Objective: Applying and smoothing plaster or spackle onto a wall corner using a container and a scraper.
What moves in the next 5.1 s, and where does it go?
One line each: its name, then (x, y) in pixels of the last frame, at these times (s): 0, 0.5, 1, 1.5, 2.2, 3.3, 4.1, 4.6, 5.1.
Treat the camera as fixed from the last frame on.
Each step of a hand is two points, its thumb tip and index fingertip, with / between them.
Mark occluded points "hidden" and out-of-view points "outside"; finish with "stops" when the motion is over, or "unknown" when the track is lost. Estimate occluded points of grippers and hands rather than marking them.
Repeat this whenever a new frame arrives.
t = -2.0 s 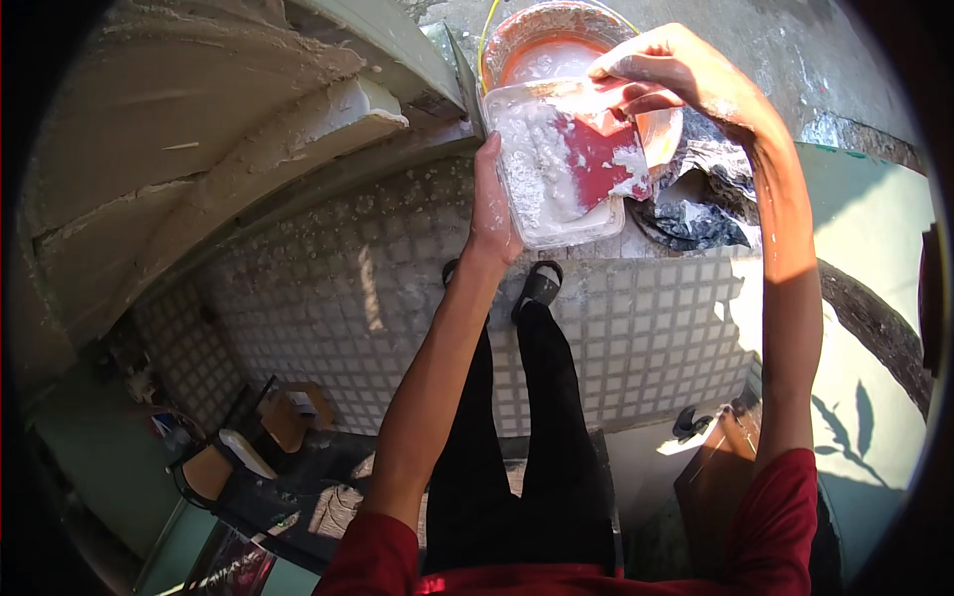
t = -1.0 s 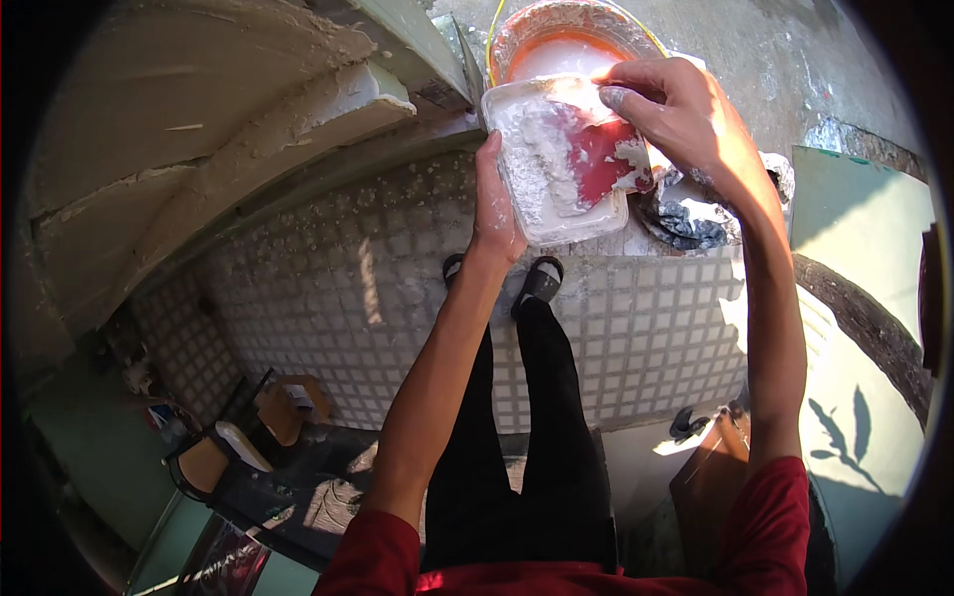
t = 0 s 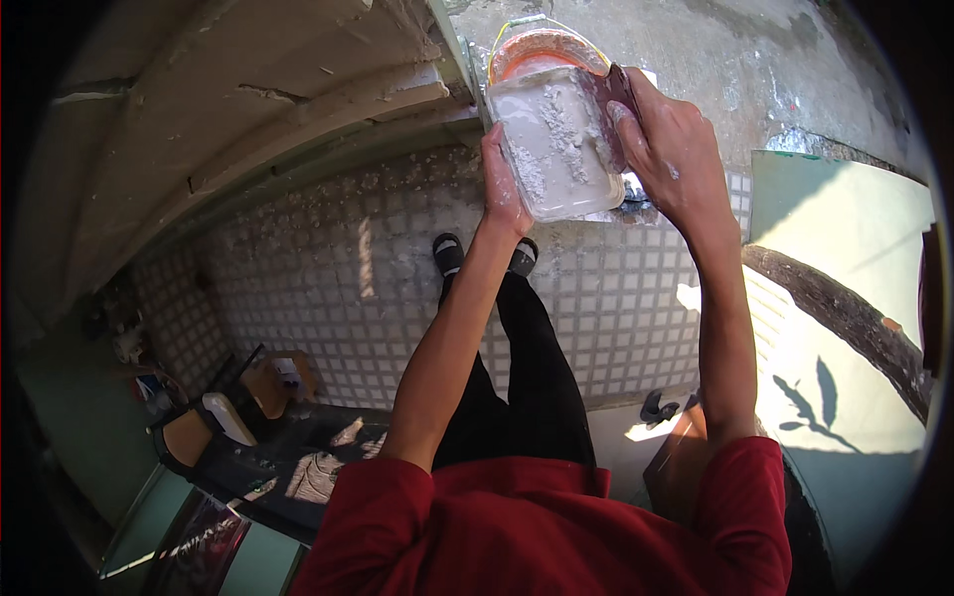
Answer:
clear plastic container of plaster: (552, 146) (538, 173) (490, 172) (399, 227) (281, 290) (210, 317) (177, 316) (175, 335) (166, 361)
red plastic scraper: (608, 116) (554, 159) (473, 191) (358, 233) (204, 347) (194, 350) (157, 354) (143, 349) (154, 395)
left hand: (493, 125)/(538, 110) (482, 141)/(537, 121) (417, 154)/(485, 127) (314, 214)/(386, 164) (227, 286)/(254, 245) (190, 331)/(200, 296) (169, 345)/(168, 308) (168, 367)/(165, 323) (167, 383)/(162, 355)
right hand: (620, 112)/(623, 80) (578, 167)/(570, 129) (486, 194)/(479, 166) (355, 236)/(363, 206) (199, 347)/(198, 321) (189, 347)/(184, 329) (153, 352)/(151, 341) (130, 340)/(134, 334) (149, 390)/(147, 385)

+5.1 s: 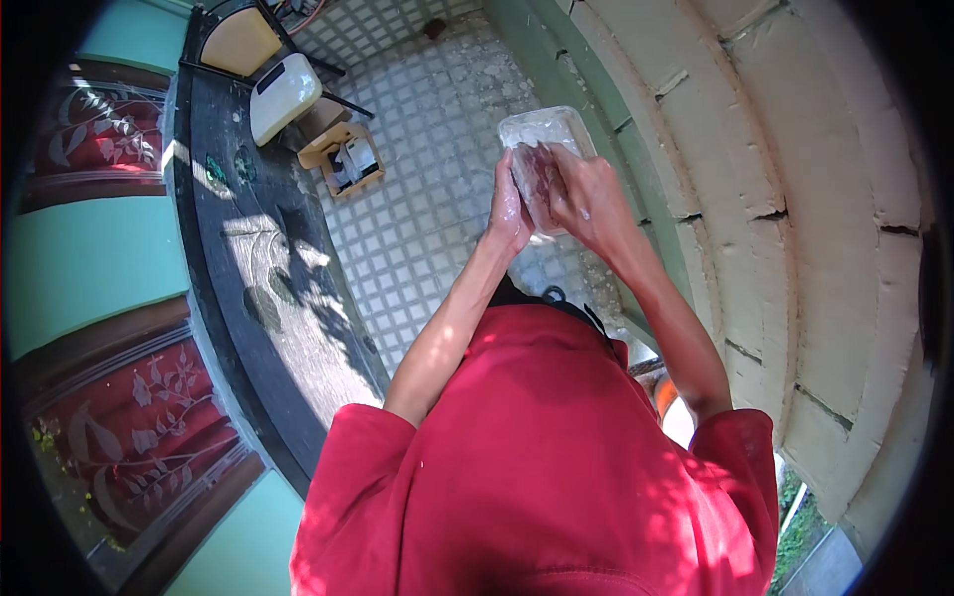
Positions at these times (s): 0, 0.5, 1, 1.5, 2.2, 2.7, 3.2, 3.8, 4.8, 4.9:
clear plastic container of plaster: (547, 167) (522, 130) (503, 122) (495, 117) (498, 114) (529, 125) (545, 126) (571, 143) (585, 157) (588, 157)
red plastic scraper: (535, 174) (548, 104) (490, 102) (505, 69) (486, 92) (561, 100) (532, 114) (584, 118) (584, 138) (593, 144)
left hand: (503, 150)/(545, 149) (470, 108)/(516, 104) (461, 99)/(503, 96) (447, 92)/(490, 93) (453, 86)/(495, 92) (482, 96)/(526, 103) (505, 99)/(541, 105) (534, 104)/(572, 117) (552, 117)/(589, 130) (555, 116)/(593, 131)
right hand: (554, 178)/(547, 159) (559, 98)/(556, 91) (504, 106)/(498, 92) (498, 61)/(508, 59) (498, 102)/(493, 87) (573, 87)/(573, 86) (536, 114)/(546, 116) (581, 116)/(586, 112) (588, 140)/(593, 141) (598, 150)/(601, 141)

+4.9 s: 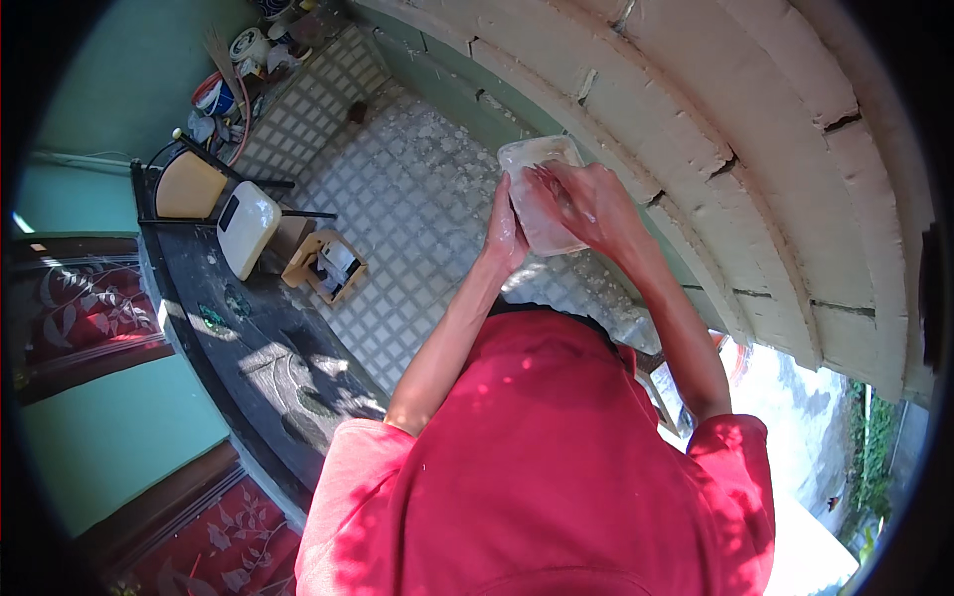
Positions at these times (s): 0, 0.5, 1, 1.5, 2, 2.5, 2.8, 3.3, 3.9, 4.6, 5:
clear plastic container of plaster: (546, 195) (601, 205) (659, 237) (700, 285) (704, 314) (712, 331) (701, 350) (716, 362) (723, 365) (724, 349) (725, 340)
red plastic scraper: (546, 188) (636, 181) (683, 235) (733, 290) (736, 327) (753, 344) (726, 363) (746, 379) (755, 393) (739, 375) (743, 359)
left hand: (503, 172)/(541, 169) (559, 172)/(594, 173) (635, 199)/(657, 202) (691, 248)/(699, 253) (700, 278)/(706, 283) (707, 289)/(720, 300) (704, 316)/(716, 323) (714, 329)/(726, 331) (721, 337)/(725, 335) (724, 326)/(725, 322) (725, 319)/(725, 316)
right hand: (552, 191)/(552, 181) (646, 183)/(640, 174) (698, 234)/(693, 222) (741, 291)/(738, 285) (737, 335)/(738, 315) (757, 362)/(759, 339) (731, 377)/(735, 356) (748, 391)/(752, 371) (758, 402)/(761, 382) (740, 380)/(739, 373) (743, 363)/(736, 363)

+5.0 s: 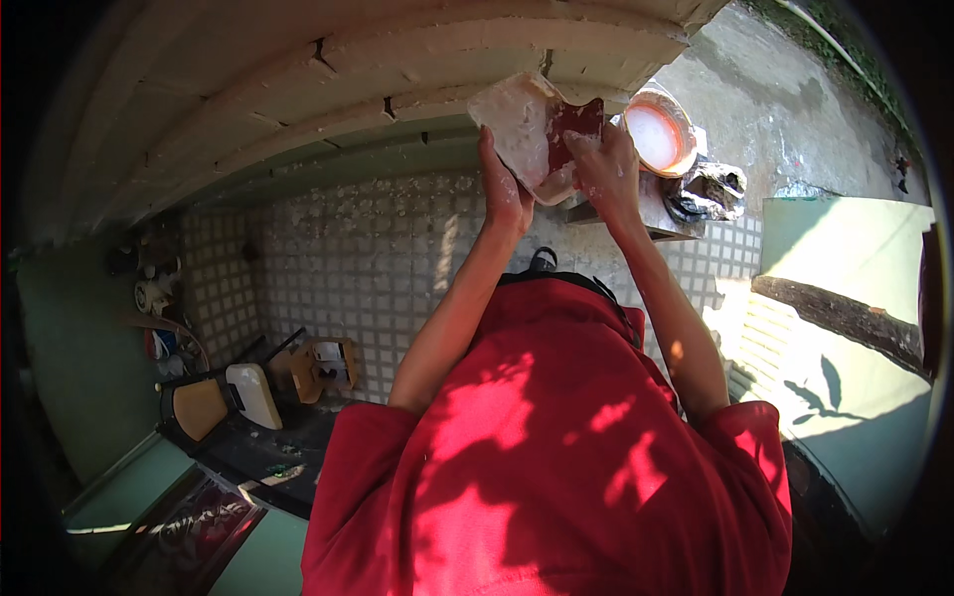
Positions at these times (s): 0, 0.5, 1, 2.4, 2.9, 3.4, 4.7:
clear plastic container of plaster: (528, 139) (537, 146) (551, 151) (560, 147) (565, 144) (569, 150) (579, 128)
red plastic scraper: (572, 131) (567, 122) (558, 131) (579, 114) (576, 118) (583, 118) (594, 113)
left hand: (480, 130)/(511, 118) (490, 130)/(521, 121) (499, 126)/(542, 119) (509, 121)/(543, 113) (517, 116)/(555, 108) (524, 121)/(560, 114) (533, 100)/(572, 96)
right hand: (572, 136)/(577, 142) (572, 124)/(575, 114) (574, 138)/(554, 114) (592, 128)/(581, 112) (591, 128)/(580, 110) (599, 132)/(584, 114) (611, 127)/(597, 113)

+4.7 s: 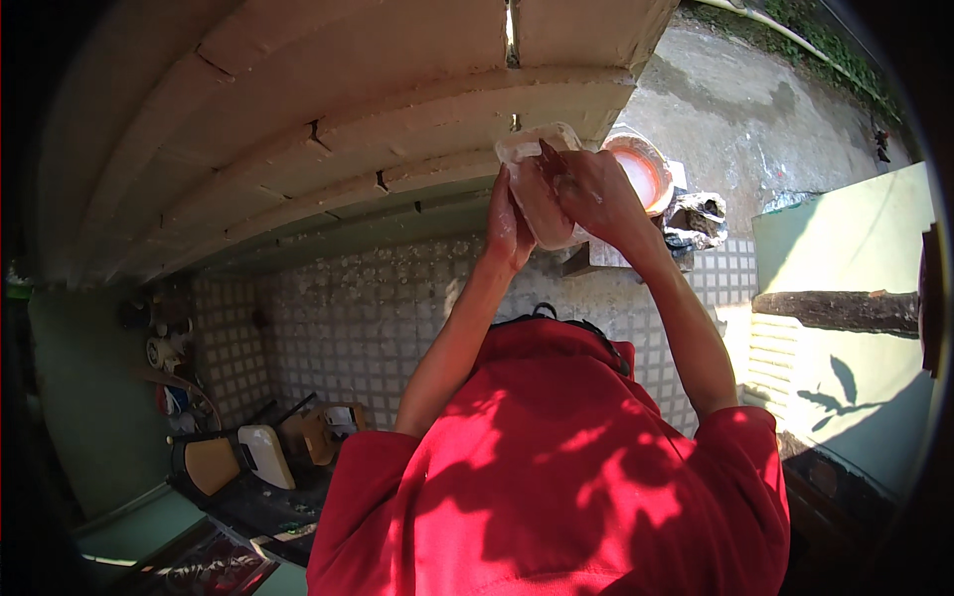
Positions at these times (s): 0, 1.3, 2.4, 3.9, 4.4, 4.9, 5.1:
clear plastic container of plaster: (546, 185) (550, 198) (561, 200) (620, 91) (617, 81) (557, 130) (537, 137)
red plastic scraper: (552, 170) (568, 167) (570, 166) (698, 34) hidden hidden hidden
left hand: (501, 165)/(537, 155) (502, 176)/(539, 166) (514, 172)/(548, 166) (546, 31)/(595, 53) (543, 32)/(591, 49) (492, 94)/(533, 98) (471, 106)/(510, 103)
right hand: (567, 180)/(555, 169) (574, 181)/(575, 175) (578, 177)/(570, 162) (715, 46)/(702, 46) unknown

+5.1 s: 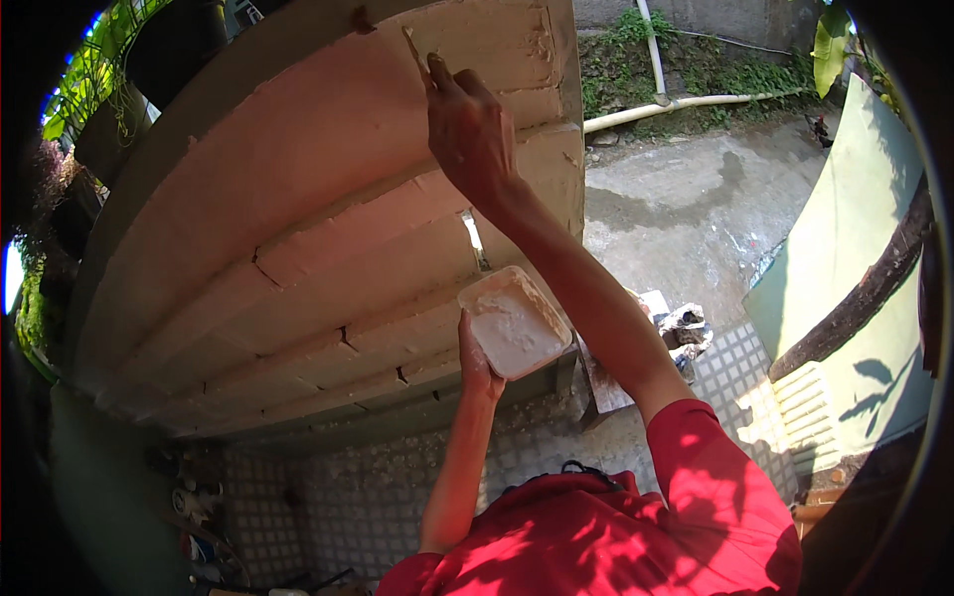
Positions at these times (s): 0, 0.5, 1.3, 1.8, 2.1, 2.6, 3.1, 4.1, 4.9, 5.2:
clear plastic container of plaster: (514, 323) (509, 347) (500, 370) (489, 388) (484, 391) (484, 390) (484, 389) (457, 394) (437, 405) (434, 406)
red plastic scraper: (419, 60) (429, 69) (502, 113) (518, 167) (585, 160) (545, 166) (448, 40) (539, 21) (427, 47) (371, 90)
left hand: (461, 310)/(490, 300) (457, 337)/(484, 326) (449, 360)/(474, 348) (442, 379)/(464, 364) (436, 386)/(456, 369) (436, 386)/(455, 371) (435, 385)/(454, 370) (410, 390)/(430, 374) (392, 397)/(414, 381) (388, 398)/(411, 380)
right hand: (441, 93)/(434, 68) (446, 105)/(437, 86) (520, 149)/(513, 118) (536, 202)/(532, 176) (590, 192)/(587, 170) (554, 180)/(550, 162) (448, 84)/(440, 50) (511, 64)/(518, 32) (431, 96)/(433, 55) (387, 124)/(389, 100)

